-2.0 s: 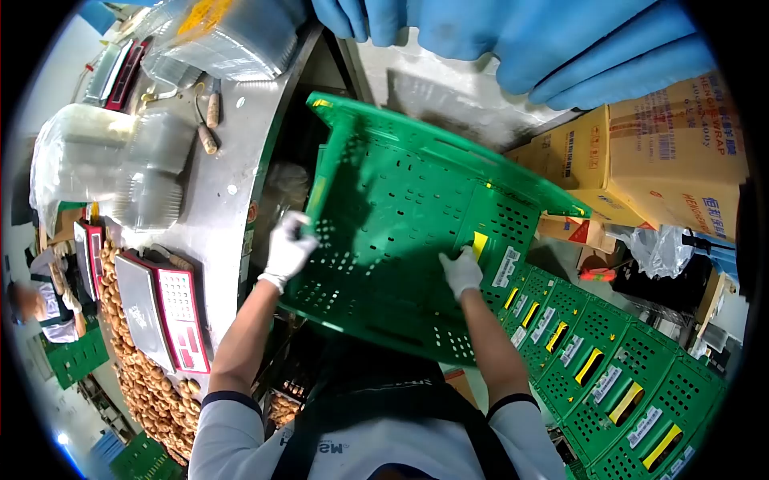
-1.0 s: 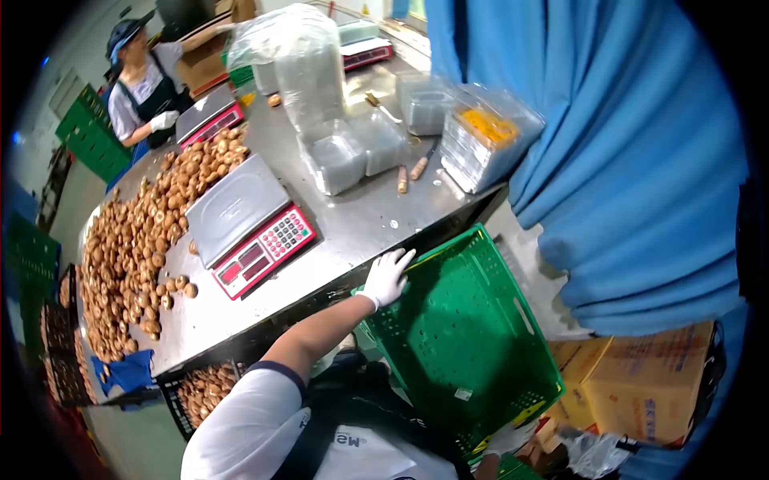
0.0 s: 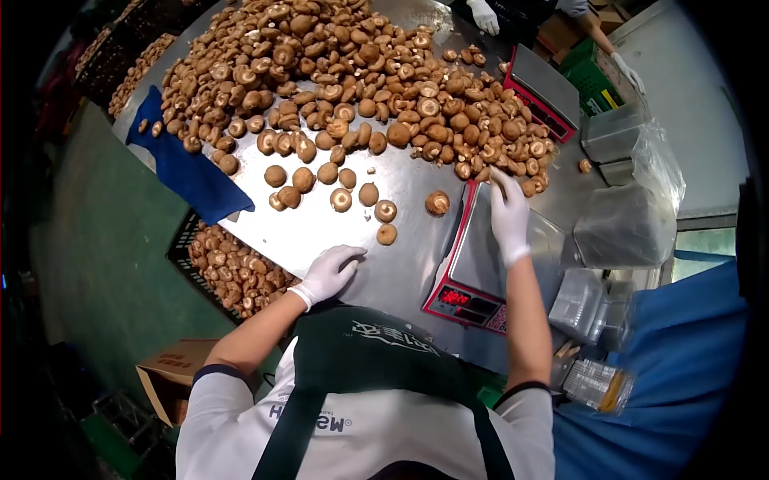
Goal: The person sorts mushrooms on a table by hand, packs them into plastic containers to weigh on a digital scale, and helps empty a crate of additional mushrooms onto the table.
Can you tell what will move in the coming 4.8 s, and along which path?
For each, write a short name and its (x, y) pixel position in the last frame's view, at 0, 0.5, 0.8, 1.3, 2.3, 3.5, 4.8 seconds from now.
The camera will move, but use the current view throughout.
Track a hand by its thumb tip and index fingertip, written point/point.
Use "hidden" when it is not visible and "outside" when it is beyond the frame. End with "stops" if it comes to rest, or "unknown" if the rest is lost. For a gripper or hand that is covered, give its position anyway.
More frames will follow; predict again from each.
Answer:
brown mushroom: (437, 203) (442, 186) (417, 187) (308, 275) hidden hidden hidden
brown mushroom: hidden (461, 154) (454, 166) (309, 249) hidden hidden hidden
left hand: (355, 264)/(361, 253) (440, 196)/(440, 179) (423, 197)/(418, 186) (290, 247)/(318, 242) (301, 151)/(298, 135) (172, 208)/(165, 203) (194, 200)/(191, 189)
right hand: (496, 186)/(495, 171) (460, 159)/(464, 146) (455, 176)/(458, 155) (341, 285)/(334, 255) (307, 102)/(307, 90) (204, 226)/(190, 199) (273, 169)/(266, 155)

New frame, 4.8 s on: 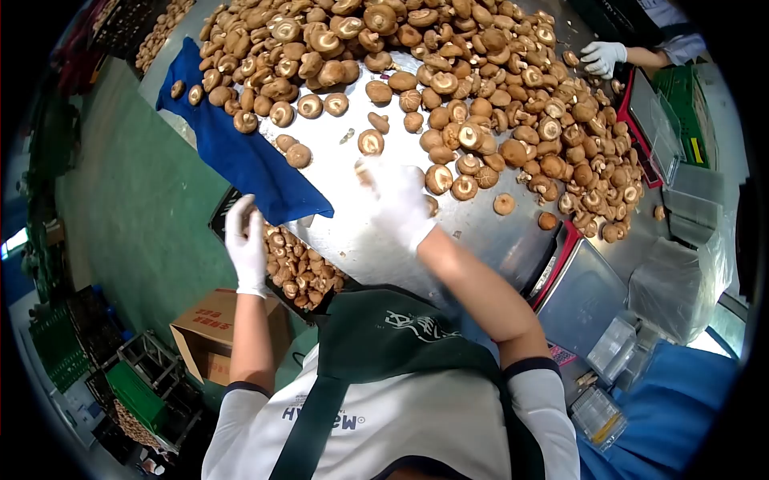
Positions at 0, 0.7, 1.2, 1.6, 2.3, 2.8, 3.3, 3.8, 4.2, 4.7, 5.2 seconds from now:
brown mushroom: (471, 137) (490, 165) (375, 257) (328, 289) hidden hidden hidden hidden hidden hidden hidden
brown mushroom with pale stem: hidden hidden (444, 187) (439, 199) (395, 243) hidden hidden hidden hidden hidden hidden
left hand: (257, 213)/(251, 197) (441, 198)/(448, 172) (360, 234)/(383, 233) (327, 261)/(344, 251) (401, 266)/(389, 222) (277, 272)/(264, 247) (437, 99)/(423, 55) (478, 151)/(474, 109) (399, 73)/(382, 36) (365, 39)/(349, 20) (429, 138)/(423, 112)
right hand: (369, 189)/(361, 168) (486, 172)/(489, 153) (393, 258)/(391, 240) (442, 188)/(439, 179) (409, 252)/(400, 229) (403, 268)/(398, 249) (519, 157)/(549, 139) (484, 139)/(491, 108) (487, 79)/(483, 60) outside (416, 64)/(422, 59)

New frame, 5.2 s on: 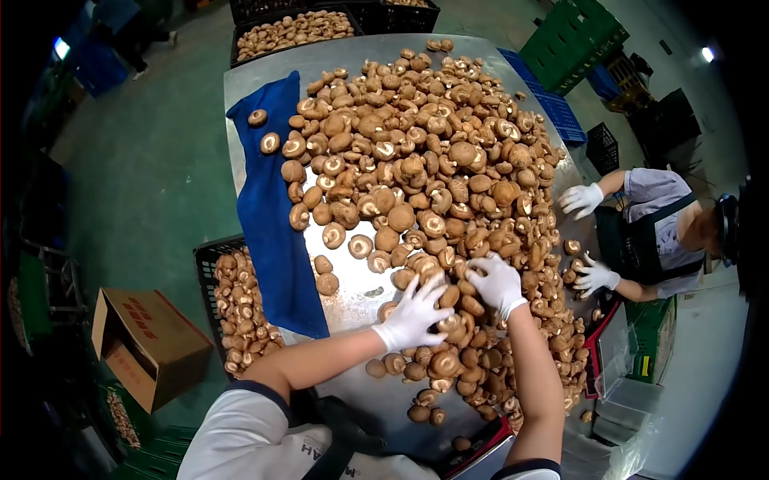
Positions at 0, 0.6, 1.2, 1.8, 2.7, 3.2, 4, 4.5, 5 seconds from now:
left hand: (442, 335)/(449, 313) (414, 355)/(427, 325) (375, 318)/(389, 317) (271, 281)/(271, 263) (244, 276)/(254, 260) (328, 263)/(313, 228) (364, 359)/(364, 334) (401, 374)/(405, 345) (330, 354)/(331, 334)
right hand: (467, 272)/(471, 265) (444, 220)/(443, 212) (435, 308)/(447, 293) (411, 310)/(412, 302) (480, 366)/(496, 348) (425, 446)/(460, 444) (506, 352)/(521, 341) (440, 407)/(457, 393) outside

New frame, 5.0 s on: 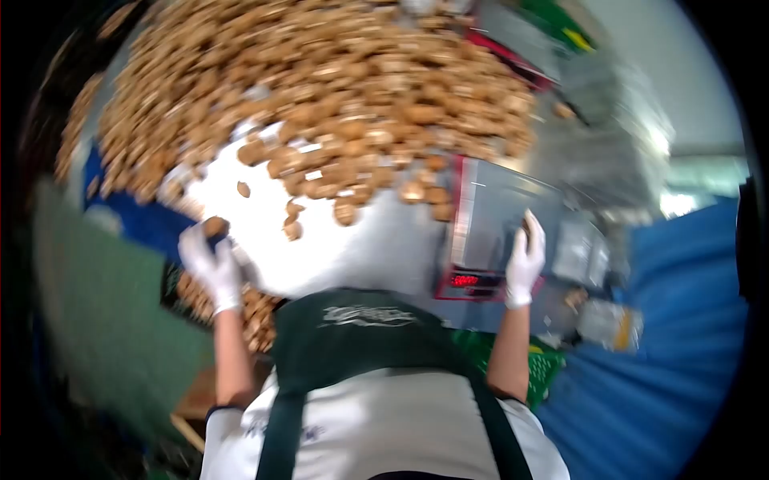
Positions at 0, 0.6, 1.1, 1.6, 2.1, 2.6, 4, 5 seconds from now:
clear plastic clamshell container: hidden (576, 249) (612, 255) (530, 238) (520, 237) stops
small bunch of brown mushrooms: hidden hidden hidden hidden (403, 206) (364, 261) (321, 291) hidden
left hand: (221, 241)/(200, 226) (275, 224)/(248, 206) (360, 237)/(353, 212) (420, 200)/(433, 179) (403, 236)/(408, 219) (355, 239)/(377, 245) (332, 285)/(333, 265) (263, 261)/(244, 241)
right hand: (522, 232)/(526, 214) (582, 259)/(578, 259) (613, 268)/(614, 263) (502, 291)/(511, 270) (395, 161)/(402, 143) (370, 282)/(371, 253) (331, 289)/(330, 242) (346, 205)/(348, 183)

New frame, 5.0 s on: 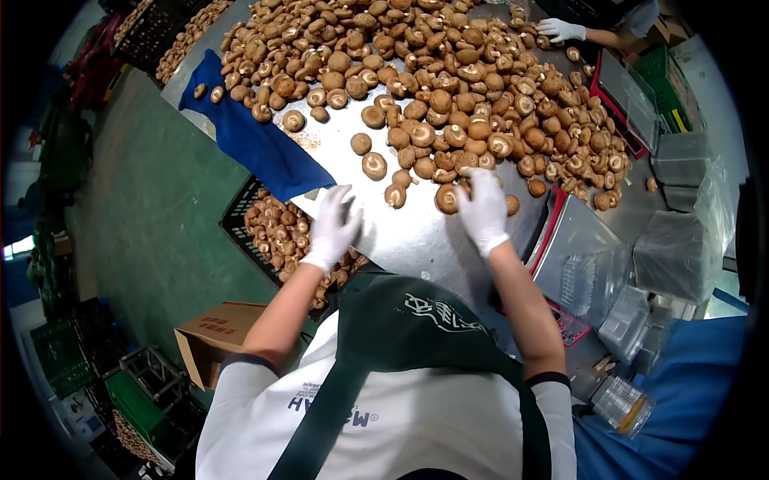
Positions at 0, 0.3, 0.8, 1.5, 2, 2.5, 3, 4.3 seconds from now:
handful of brown mushrooms: (395, 196) (409, 205) (409, 228) (340, 173) (360, 157) (357, 146) (378, 175) hidden
handful of brown mushrooms: hidden hidden hidden (447, 157) (433, 148) (406, 164) (442, 181) (585, 264)
left hand: (362, 213)/(350, 187) (411, 211)/(411, 191) (400, 204)/(423, 213) (353, 180)/(350, 160) (375, 162)/(368, 150) (361, 133)/(369, 140) (356, 157)/(390, 158) (506, 200)/(509, 171)
right hand: (458, 191)/(467, 173) (461, 219)/(462, 209) (417, 232)/(418, 223) (436, 148)/(437, 142) (434, 129)/(423, 120) (395, 173)/(395, 163) (452, 165)/(433, 159) (607, 264)/(618, 250)

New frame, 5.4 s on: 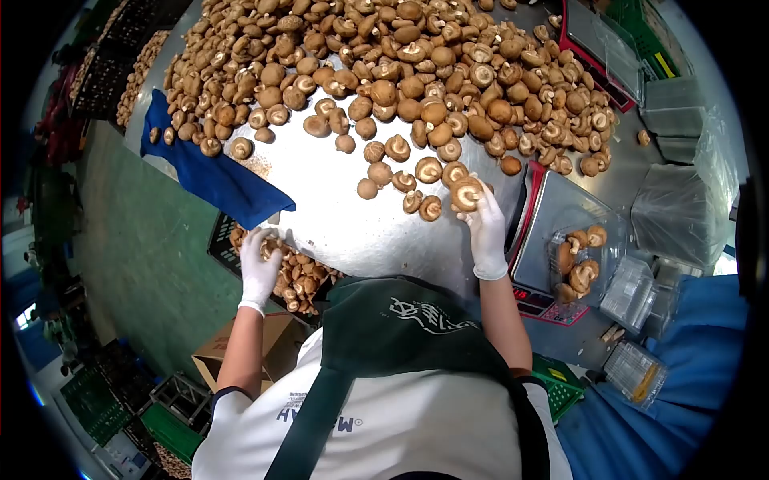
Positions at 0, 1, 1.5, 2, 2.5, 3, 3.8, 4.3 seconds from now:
handful of large brown mushrooms: hidden (412, 149) (321, 230) (349, 265) (347, 214) (345, 165) (368, 208) (553, 270)
handful of brown mushrooms: hidden hidden hidden hidden (466, 150) (413, 145) (439, 193) (586, 286)
left hand: (278, 248)/(273, 231) (430, 139)/(427, 112) (322, 216)/(327, 196) (353, 233)/(372, 239) (398, 146)/(403, 140) (338, 144)/(357, 149) (360, 179)/(389, 192) (577, 263)/(578, 255)
right hand: (478, 194)/(469, 178) (487, 170)/(480, 161) (471, 184)/(475, 170) (379, 208)/(385, 184) (471, 149)/(473, 125) (411, 145)/(406, 142) (460, 202)/(421, 169) (578, 307)/(591, 258)

